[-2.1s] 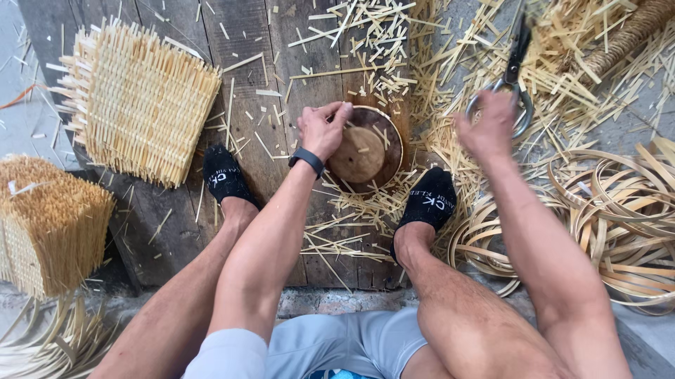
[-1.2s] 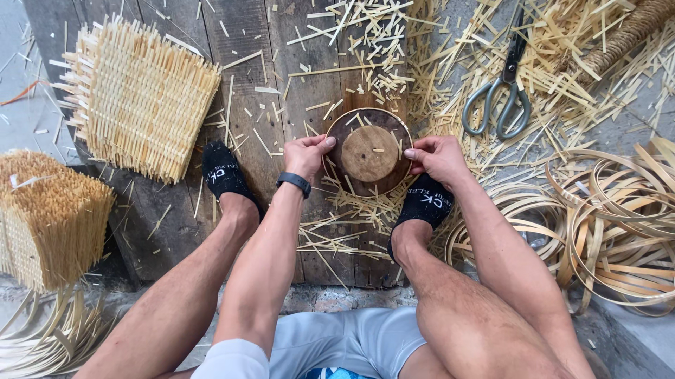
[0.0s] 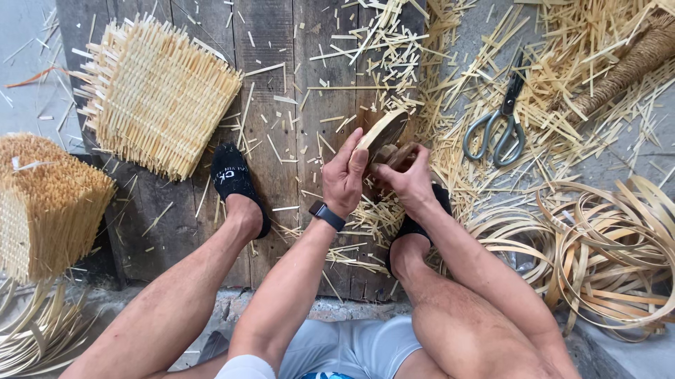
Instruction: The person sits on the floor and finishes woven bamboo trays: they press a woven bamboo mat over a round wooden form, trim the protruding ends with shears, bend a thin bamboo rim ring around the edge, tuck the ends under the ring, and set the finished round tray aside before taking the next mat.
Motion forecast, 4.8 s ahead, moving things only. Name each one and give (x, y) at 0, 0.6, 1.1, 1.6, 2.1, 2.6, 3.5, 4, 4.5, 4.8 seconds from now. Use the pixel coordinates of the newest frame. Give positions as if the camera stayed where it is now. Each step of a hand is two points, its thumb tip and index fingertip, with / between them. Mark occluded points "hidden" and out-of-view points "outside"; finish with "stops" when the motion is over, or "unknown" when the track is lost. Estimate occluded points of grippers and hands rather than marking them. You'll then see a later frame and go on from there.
dark round wooden form with knob: (388, 142) (426, 165) (413, 170) (352, 148) (353, 148) (353, 148) hidden hidden hidden hidden
round woven bamboo tray: (378, 133) (306, 138) hidden hidden hidden hidden hidden hidden hidden hidden
woven bamboo mat: (160, 99) (160, 99) (160, 99) (160, 99) (158, 90) (191, 80) (353, 145) (355, 143) (362, 144) (362, 144)
woven bamboo mat: hidden hidden hidden hidden hidden (165, 92) (221, 77) stops
left hand: (361, 154)/(358, 131) (276, 157)/(278, 157) (348, 88)/(345, 85) (277, 126)/(263, 111) (177, 121)/(175, 111) (209, 106)/(202, 104) (336, 178)/(322, 163) (313, 150)/(299, 137) (313, 146)/(272, 122) (293, 149)/(257, 129)
right hand: (378, 166)/(407, 142) (447, 178)/(437, 170) (437, 173)/(421, 170) (383, 166)/(377, 167) (398, 175)/(390, 177) (401, 175)/(394, 176) (391, 152)/(396, 143) (401, 152)/(412, 141) (583, 249)/(604, 248) (464, 290)/(514, 274)

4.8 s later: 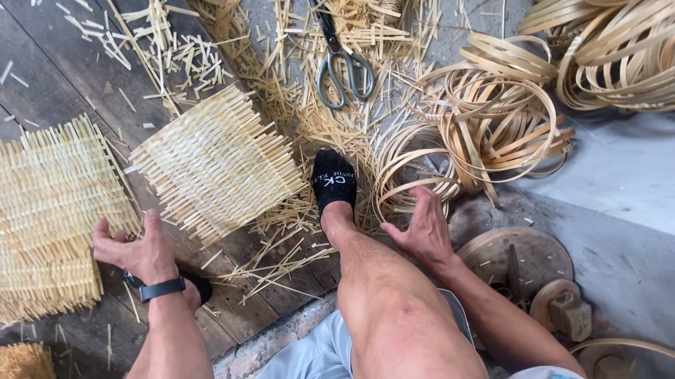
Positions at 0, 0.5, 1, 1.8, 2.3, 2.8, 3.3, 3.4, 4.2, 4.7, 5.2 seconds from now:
bunch of bamboo rim rings: (417, 174) (420, 182) (421, 187) (498, 33) (441, 13) (434, 3) stops
thin bamboo rim ring: hidden hidden hidden hidden hidden (501, 144) (345, 241) (267, 311) (159, 239) (179, 228) (212, 175)
left hand: (154, 214)/(104, 221) (157, 224)/(116, 227) (167, 223)/(139, 222) (166, 223)/(147, 221) (155, 225)/(137, 224) (143, 233)/(124, 231) (115, 247)/(154, 187) (20, 254)/(181, 211) (44, 249)/(75, 244) (76, 222)/(100, 237) (171, 196)/(166, 194)
right hand: (385, 230)/(414, 189) (390, 228)/(401, 196) (386, 227)/(393, 205) (453, 130)/(470, 97) (423, 49)/(463, 13) (478, 153)/(480, 148) (353, 200)/(349, 180) (239, 287)/(216, 274) (195, 149)/(194, 182) (196, 163)/(197, 181) (244, 147)/(241, 139)

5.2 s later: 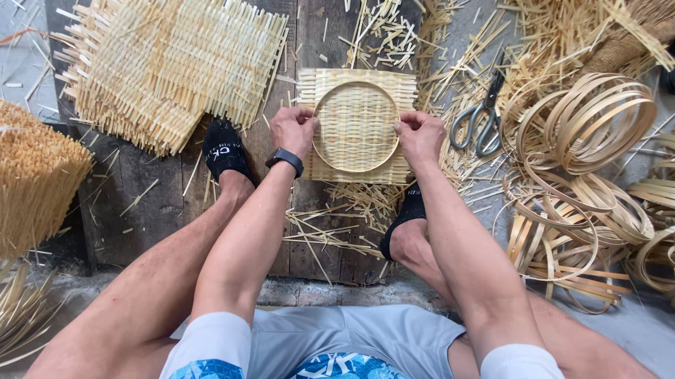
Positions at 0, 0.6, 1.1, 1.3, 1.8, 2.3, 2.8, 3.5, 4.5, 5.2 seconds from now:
metal shears with grey loop handles: (486, 109) (486, 109) (486, 109) (486, 109) (486, 109) (486, 109) (486, 109) (486, 109) (484, 122) (424, 131)
dark round wooden form with knob: hidden hidden hidden hidden hidden hidden hidden hidden (366, 124) (379, 118)
woven bamboo mat: (356, 125) (356, 125) (356, 125) (356, 125) (356, 125) (367, 109) (368, 105) (355, 116) (380, 113) (384, 116)
thin bamboo rim ring: (356, 126) (353, 130) (353, 130) (352, 130) (351, 131) (362, 117) (363, 114) (354, 122) hidden hidden
left hand: (314, 119)/(311, 115) (313, 126)/(308, 117) (311, 126)/(306, 117) (311, 126)/(306, 118) (311, 122)/(306, 115) (355, 82)/(356, 78) (354, 77)/(354, 78) (354, 78)/(353, 75) (394, 142)/(358, 99) (400, 138)/(373, 91)
right hand: (399, 124)/(401, 117) (395, 126)/(400, 120) (395, 127)/(400, 119) (394, 127)/(398, 120) (392, 124)/(399, 118) (327, 167)/(327, 121) (333, 156)/(329, 125) (384, 67)/(382, 81) (465, 147)/(478, 140) (436, 141)/(456, 134)

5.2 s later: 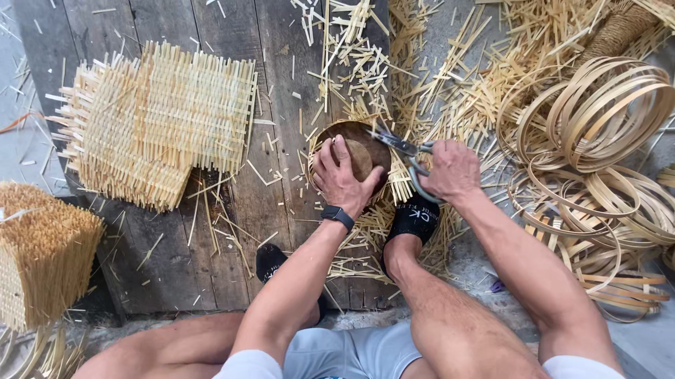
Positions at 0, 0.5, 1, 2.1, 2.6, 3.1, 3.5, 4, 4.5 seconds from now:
metal shears with grey loop handles: (409, 154) (417, 146) (420, 147) (430, 159) (411, 145) (400, 146) (404, 133) (411, 138) (414, 137)
woven bamboo mat: (356, 158) (355, 166) (357, 161) (354, 161) (349, 159) (349, 164) (343, 154) (347, 147) (353, 149)
left hand: (379, 173)/(341, 133) (367, 188)/(365, 137) (359, 188)/(376, 152) (378, 168)/(323, 134) (375, 178)/(347, 131) (362, 195)/(372, 143) (372, 181)/(354, 131) (363, 192)/(369, 139) (371, 184)/(362, 134)
right hand: (421, 166)/(442, 155) (433, 148)/(451, 148) (443, 153)/(450, 150) (430, 176)/(457, 157) (423, 152)/(439, 148) (421, 144)/(436, 139) (420, 145)/(441, 137) (424, 138)/(442, 140) (418, 138)/(441, 138)

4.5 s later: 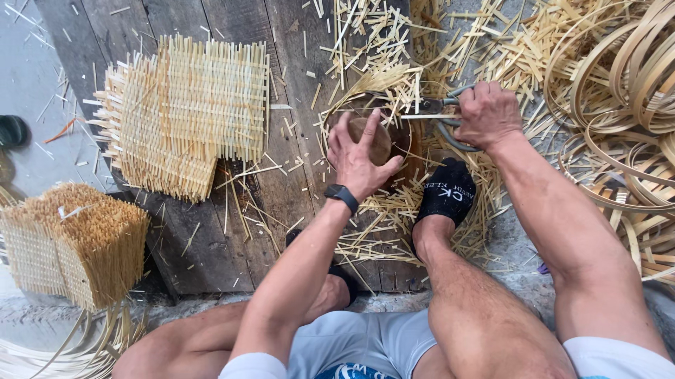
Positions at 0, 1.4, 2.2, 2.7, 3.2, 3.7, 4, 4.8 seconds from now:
metal shears with grey loop handles: (441, 108) (440, 115) (501, 82) stops
dark round wooden form with knob: (369, 140) (376, 142) (382, 153) (384, 151) (384, 152) (378, 135) (370, 132) (413, 144)
woven bamboo mat: (371, 128) (376, 142) (383, 150) (386, 149) (385, 152) (379, 135) (367, 132) (333, 124)
left hand: (393, 165)/(379, 112) (394, 168)/(372, 120) (384, 107)/(376, 104) (351, 107)/(341, 101) (347, 150)/(341, 146) (366, 166)/(366, 164) (350, 162)/(343, 145) (280, 111)/(303, 137)
right hand: (446, 109)/(473, 107) (456, 135)/(483, 119) (422, 138)/(426, 134) (460, 100)/(460, 100) (422, 146)/(426, 146) (411, 153)/(410, 161) (406, 148)/(414, 144) (441, 162)/(420, 127)

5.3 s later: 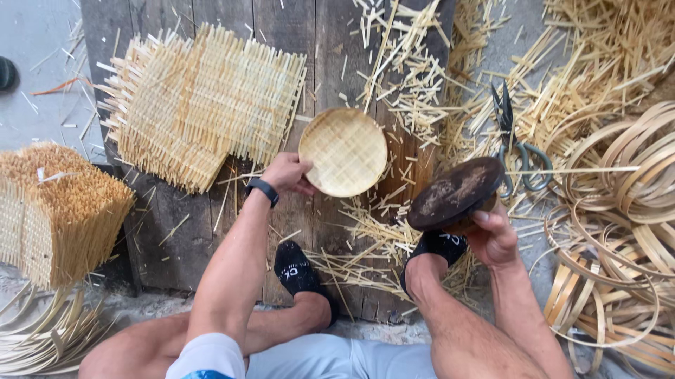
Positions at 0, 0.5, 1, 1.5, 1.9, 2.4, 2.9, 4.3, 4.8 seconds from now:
dark round wooden form with knob: (456, 194) (428, 185) (373, 170) (374, 169) (374, 169) hidden hidden hidden hidden
woven bamboo mat: (243, 95) (243, 95) (243, 87) (242, 90) (243, 89) (385, 178) (379, 166) (372, 169) (372, 169)
left hand: (310, 160)/(312, 162) (400, 152)/(397, 160) (282, 131)/(246, 92) (276, 135)/(234, 91) (248, 135)/(238, 147) (329, 189)/(322, 178) (333, 170)/(322, 157) (448, 245)/(446, 224) (466, 371)/(480, 349)
right hand: (481, 216)/(464, 185) (460, 197)/(438, 177) (410, 188)/(401, 191) (412, 197)/(405, 200) (413, 198)/(405, 199) (440, 181)/(430, 172) (411, 171)/(423, 159) outside outside

